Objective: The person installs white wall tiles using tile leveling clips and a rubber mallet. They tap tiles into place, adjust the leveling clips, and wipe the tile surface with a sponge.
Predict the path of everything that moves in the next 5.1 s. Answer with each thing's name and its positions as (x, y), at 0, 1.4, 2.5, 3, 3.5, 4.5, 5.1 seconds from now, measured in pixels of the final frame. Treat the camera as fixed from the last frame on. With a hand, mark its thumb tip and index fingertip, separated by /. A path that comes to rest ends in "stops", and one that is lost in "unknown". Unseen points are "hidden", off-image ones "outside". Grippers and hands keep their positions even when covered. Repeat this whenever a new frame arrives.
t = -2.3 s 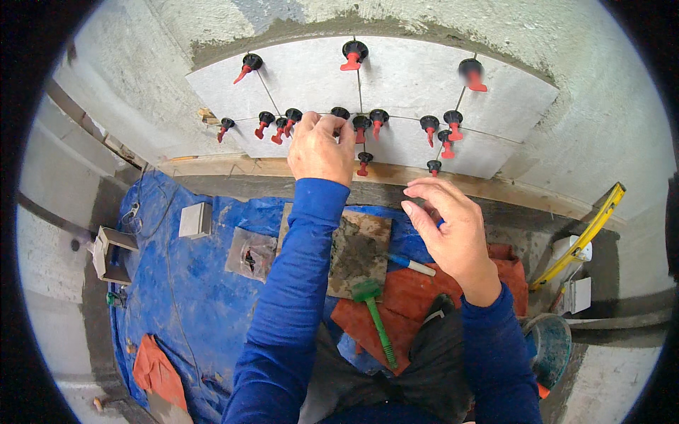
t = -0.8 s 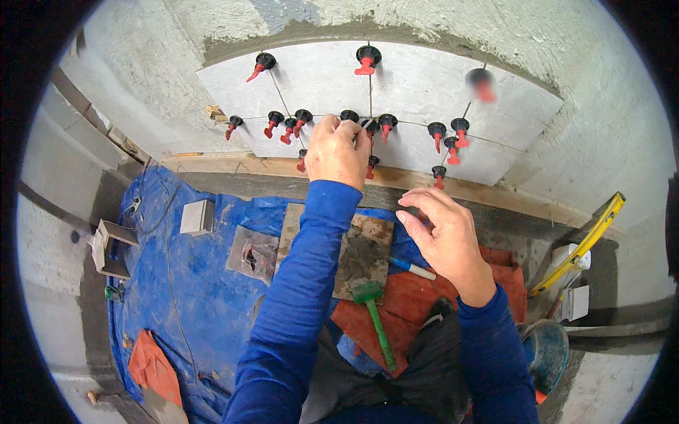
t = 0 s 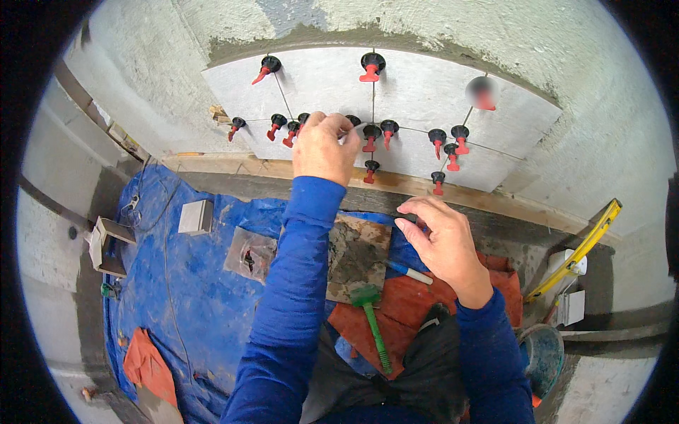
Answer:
thin metal blade: (358, 129) (366, 129) (395, 194) hidden hidden hidden (282, 138)
left hand: (353, 132)/(347, 129) (363, 139)/(356, 139) (379, 205)/(376, 205) (332, 230)/(324, 230) (268, 148)/(264, 151) (274, 132)/(269, 131) (289, 128)/(285, 127)
right hand: (403, 223)/(405, 208) (401, 222)/(404, 209) (407, 221)/(411, 213) (441, 227)/(442, 220) (422, 224)/(425, 218) (419, 228)/(422, 219) (413, 229)/(416, 220)

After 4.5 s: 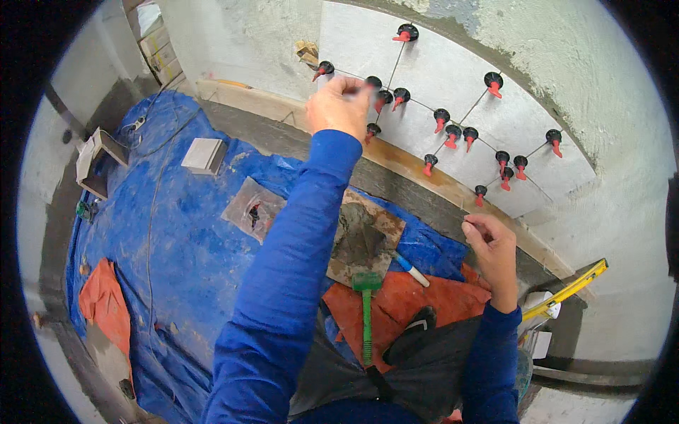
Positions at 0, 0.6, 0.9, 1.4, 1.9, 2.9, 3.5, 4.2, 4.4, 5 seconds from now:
thin metal blade: hidden (362, 102) (365, 101) (361, 103) (362, 103) (422, 117) (410, 110) (397, 105) hidden hidden
left hand: (365, 92)/(358, 89) (374, 95)/(368, 93) (377, 95)/(370, 92) (375, 94)/(364, 92) (375, 95)/(366, 92) (416, 119)/(411, 115) (402, 115)/(394, 112) (395, 112)/(384, 113) (432, 157)/(423, 158) (453, 278)/(459, 273)
right hand: (466, 228)/(469, 221) (461, 228)/(464, 220) (459, 226)/(462, 219) (459, 226)/(461, 219) (457, 228)/(459, 221) (451, 229)/(454, 221) (451, 230)/(455, 221) (447, 230)/(450, 223) (451, 218)/(449, 213) (507, 357)/(509, 357)

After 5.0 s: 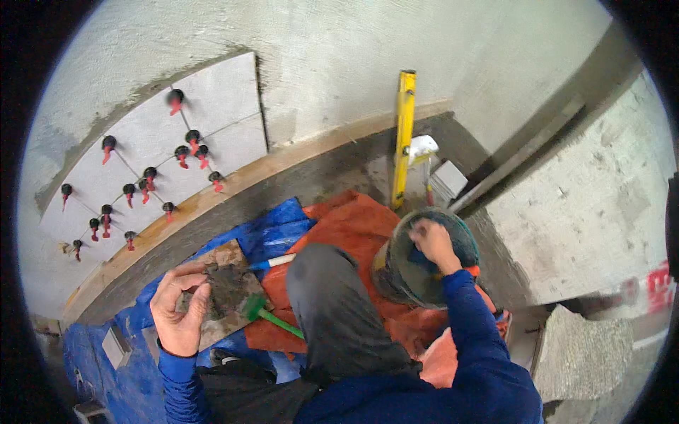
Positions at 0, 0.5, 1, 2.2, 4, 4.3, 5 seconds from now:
left hand: (207, 289)/(206, 281) (246, 313)/(240, 301) (234, 332)/(225, 315) (233, 331)/(222, 311) (237, 337)/(224, 316) stops
right hand: (411, 232)/(416, 228) (421, 261)/(420, 255) (433, 207)/(436, 206) (237, 125)/(242, 123) (187, 169)/(188, 170) (186, 165)/(187, 166) (174, 164)/(179, 164)

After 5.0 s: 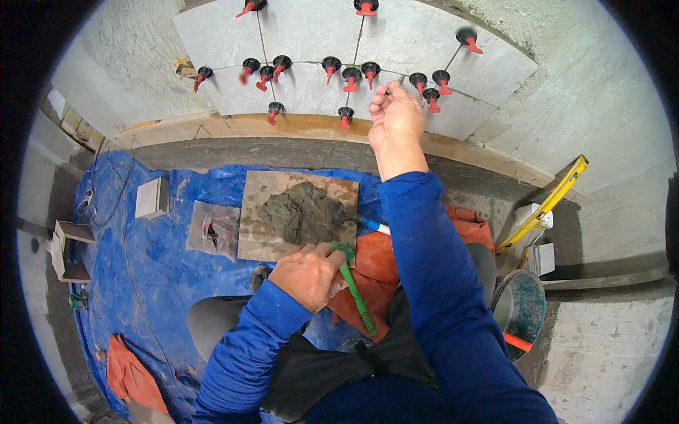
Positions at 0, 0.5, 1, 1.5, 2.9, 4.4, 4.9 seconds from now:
thin metal blade: (402, 81) (389, 80) (385, 80) (372, 84) hidden (362, 67) (335, 66)
left hand: (343, 284)/(340, 257) (344, 282)/(342, 253) (341, 282)/(339, 252) (345, 281)/(344, 254) (351, 293)/(345, 270) (350, 273)/(347, 249) (353, 271)/(346, 251)
right hand: (391, 81)/(393, 85) (386, 86)/(386, 89) (382, 85)/(382, 88) (370, 95)/(365, 98) (525, 313)/(526, 310) (368, 70)/(380, 71) (343, 71)/(356, 71)

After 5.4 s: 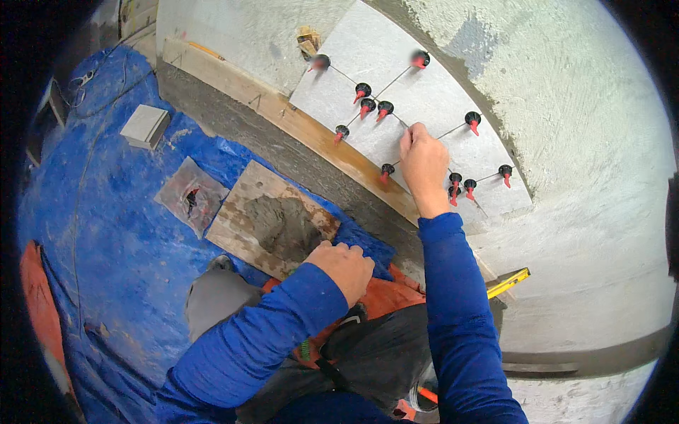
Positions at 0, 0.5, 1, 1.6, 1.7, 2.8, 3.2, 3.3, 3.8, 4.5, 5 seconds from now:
thin metal blade: (405, 125) (396, 121) (466, 192) hidden hidden hidden hidden hidden hidden hidden hidden
blue sponge: hidden hidden hidden hidden hidden hidden hidden hidden (406, 369) (415, 369) (431, 367)
left hand: (360, 290)/(358, 269) (362, 290)/(357, 270) (358, 292)/(355, 267) (324, 297)/(332, 269) (325, 297)/(333, 269) (315, 240)/(311, 211) (306, 246)/(314, 221) (303, 254)/(310, 230) (327, 278)/(329, 253) (328, 250)/(328, 220) (310, 258)/(305, 229)
right hand: (404, 133)/(411, 138) (395, 128)/(401, 134) (469, 209)/(472, 206) (408, 376)/(410, 377) (413, 375)/(416, 377) (369, 266)/(374, 267) (442, 352)/(447, 353) (408, 372)/(418, 360) (407, 365)/(404, 363) (412, 367)/(417, 364) (420, 365)/(417, 369)

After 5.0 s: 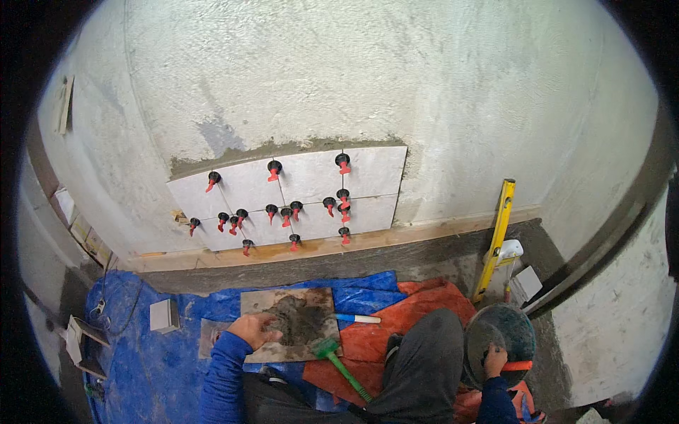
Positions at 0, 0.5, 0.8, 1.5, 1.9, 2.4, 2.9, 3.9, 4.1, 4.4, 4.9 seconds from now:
blue sponge: (499, 340) (509, 327) (412, 214) (394, 168) (390, 191) (364, 218) (352, 207) (372, 215) (405, 223) (394, 200) (354, 255)
right hand: (491, 343)/(494, 348) (501, 322)/(513, 317) (411, 216)/(426, 194) (382, 175)/(407, 156) (382, 199)/(396, 179) (373, 230)/(364, 211) (361, 215)/(353, 201) (377, 224)/(375, 209) (398, 226)/(412, 210) (387, 214)/(411, 194) (353, 258)/(358, 231)

